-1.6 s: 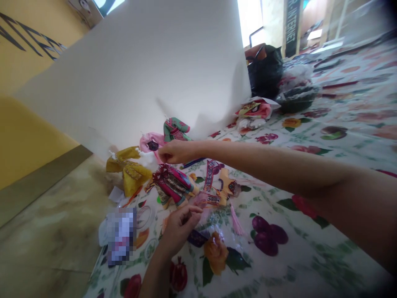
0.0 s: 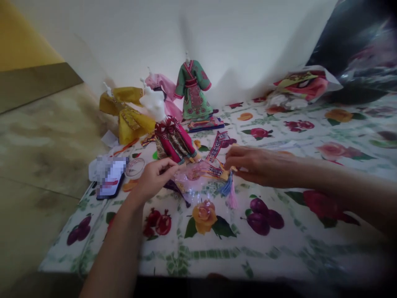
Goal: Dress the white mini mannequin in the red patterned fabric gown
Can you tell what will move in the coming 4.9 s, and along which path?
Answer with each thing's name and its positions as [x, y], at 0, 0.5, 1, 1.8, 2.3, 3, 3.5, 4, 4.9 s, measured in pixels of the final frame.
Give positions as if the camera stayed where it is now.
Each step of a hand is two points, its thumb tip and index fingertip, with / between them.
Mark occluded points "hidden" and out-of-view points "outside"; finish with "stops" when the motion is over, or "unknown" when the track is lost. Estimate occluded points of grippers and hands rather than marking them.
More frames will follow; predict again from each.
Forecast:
clear plastic bag of trinkets: [195, 180] [187, 179] [188, 181] [192, 182] [194, 186] [200, 185] [207, 170] [205, 163] [201, 165]
blue tassel: [227, 185] [227, 194] [228, 195] stops
left hand: [179, 168]/[177, 173] [164, 164]/[159, 179] [165, 171]/[161, 172] [177, 177]/[173, 178] [177, 179]/[173, 180] [180, 177]/[177, 180] [183, 167]/[178, 178] [189, 175]/[188, 183] [192, 181]/[189, 169]
right hand: [239, 172]/[228, 175] [239, 186]/[232, 196] unknown

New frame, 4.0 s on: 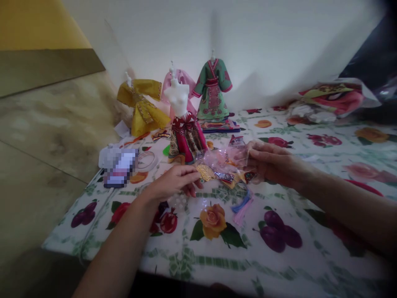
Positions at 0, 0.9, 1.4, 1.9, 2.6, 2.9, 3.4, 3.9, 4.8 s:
clear plastic bag of trinkets: [220, 166] [215, 167] [211, 173] [215, 171] [214, 171] [214, 171] [214, 175] [213, 177] [218, 179]
left hand: [203, 175]/[199, 184] [207, 182]/[203, 169] [210, 185]/[208, 173] [205, 166]/[201, 172] [205, 165]/[202, 168] [209, 177]/[208, 173] [212, 179]/[206, 178] [216, 184]/[213, 179] [217, 182]/[211, 185]
right hand: [249, 152]/[251, 154] [243, 159]/[240, 161] [242, 170]/[233, 171] [241, 167]/[239, 171] [244, 166]/[239, 168] [244, 166]/[233, 166] [243, 175]/[231, 178] [242, 176]/[228, 182] [241, 174]/[226, 181]

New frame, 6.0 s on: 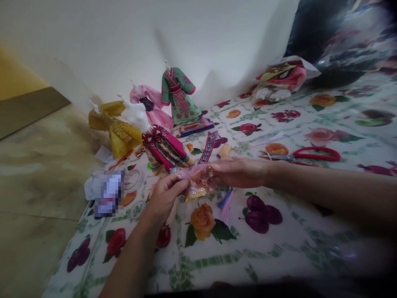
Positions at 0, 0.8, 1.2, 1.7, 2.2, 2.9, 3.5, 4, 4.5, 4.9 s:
clear plastic bag of trinkets: [197, 180] [195, 181] [194, 179] [193, 186] [188, 184] [187, 186] [183, 189] [194, 182] [191, 184] [190, 188]
left hand: [191, 180]/[190, 184] [194, 182]/[190, 182] [189, 179]/[190, 183] [185, 181]/[184, 177] [173, 183]/[171, 184] [190, 178]/[190, 176] [186, 176]/[182, 175] [196, 186]/[195, 185] [199, 190]/[198, 190] [194, 182]/[194, 183]
right hand: [210, 167]/[201, 181] [211, 171]/[204, 189] [214, 168]/[202, 180] [212, 165]/[205, 177] [219, 148]/[214, 159] [199, 186]/[187, 186] [200, 190]/[191, 187] [198, 184]/[197, 184] [199, 186]/[203, 188] [183, 145]/[186, 148]

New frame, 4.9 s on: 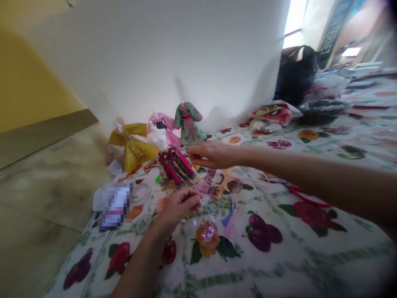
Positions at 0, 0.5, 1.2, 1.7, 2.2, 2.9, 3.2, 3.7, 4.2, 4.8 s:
clear plastic bag of trinkets: [198, 202] [202, 201] [199, 199] [199, 199] [192, 203] [192, 205] [191, 205] [186, 199] [181, 201] [179, 199]
left hand: [202, 196]/[202, 198] [202, 197]/[199, 202] [188, 191]/[188, 191] [187, 192]/[188, 192] [186, 193]/[188, 194] [184, 193]/[187, 193] [184, 191]/[186, 192] [176, 181]/[171, 172] [173, 185]/[166, 172] [168, 185]/[167, 187]
right hand: [195, 164]/[197, 166] [180, 150]/[188, 152] [208, 176]/[210, 178] [214, 175]/[216, 175] [200, 183]/[204, 182] [195, 183]/[194, 186] [193, 179]/[194, 185] [180, 182]/[185, 185] [179, 189]/[180, 190] [184, 182]/[174, 167]

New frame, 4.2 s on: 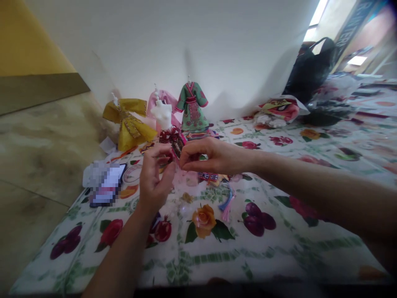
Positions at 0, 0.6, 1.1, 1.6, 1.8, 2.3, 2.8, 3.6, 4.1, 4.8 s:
clear plastic bag of trinkets: [185, 182] [182, 180] [182, 178] [182, 178] [184, 179] [183, 180] [181, 180] [185, 180] [186, 175] [188, 173]
orange tassel: hidden hidden [193, 166] [194, 157] [183, 149] [171, 156] [180, 168] [184, 177] stops
left hand: [177, 165]/[171, 151] [171, 165]/[171, 167] [168, 164]/[168, 163] [167, 165]/[170, 165] [170, 168]/[171, 165] [174, 167]/[173, 165] [173, 167]/[174, 166] stops
right hand: [184, 169]/[184, 171] [191, 162]/[179, 147] [202, 182]/[189, 174] [202, 167]/[205, 171] [190, 153]/[189, 157] [174, 162]/[184, 168] [187, 186]/[193, 183] [193, 189]/[188, 182] [192, 153]/[188, 152] [189, 161]/[191, 158]

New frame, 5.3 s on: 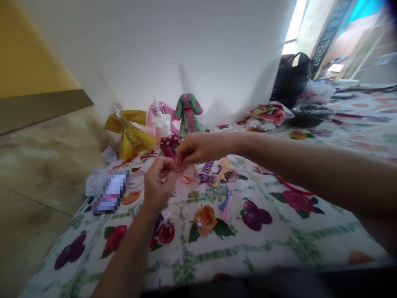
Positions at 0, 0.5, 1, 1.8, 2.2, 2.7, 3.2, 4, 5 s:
clear plastic bag of trinkets: [187, 178] [185, 182] [186, 180] [186, 179] [187, 179] [186, 178] [186, 178] [186, 179] [202, 173]
blue tassel: [225, 201] [225, 201] [225, 201] [189, 129] [175, 108] [175, 137] [176, 161] hidden hidden
pink tassel: [226, 211] [226, 211] [226, 211] [194, 132] [176, 113] [174, 143] [171, 166] hidden hidden
orange tassel: [187, 178] [187, 178] [187, 179] [188, 180] [186, 180] [186, 178] [187, 180] [187, 182] [202, 171]
left hand: [175, 172]/[176, 169] [174, 170]/[175, 167] [174, 169]/[175, 167] [175, 172]/[177, 169] [174, 173]/[177, 169] [173, 172]/[177, 169] [175, 171]/[176, 167] [174, 170]/[176, 168] [166, 176]/[167, 174]

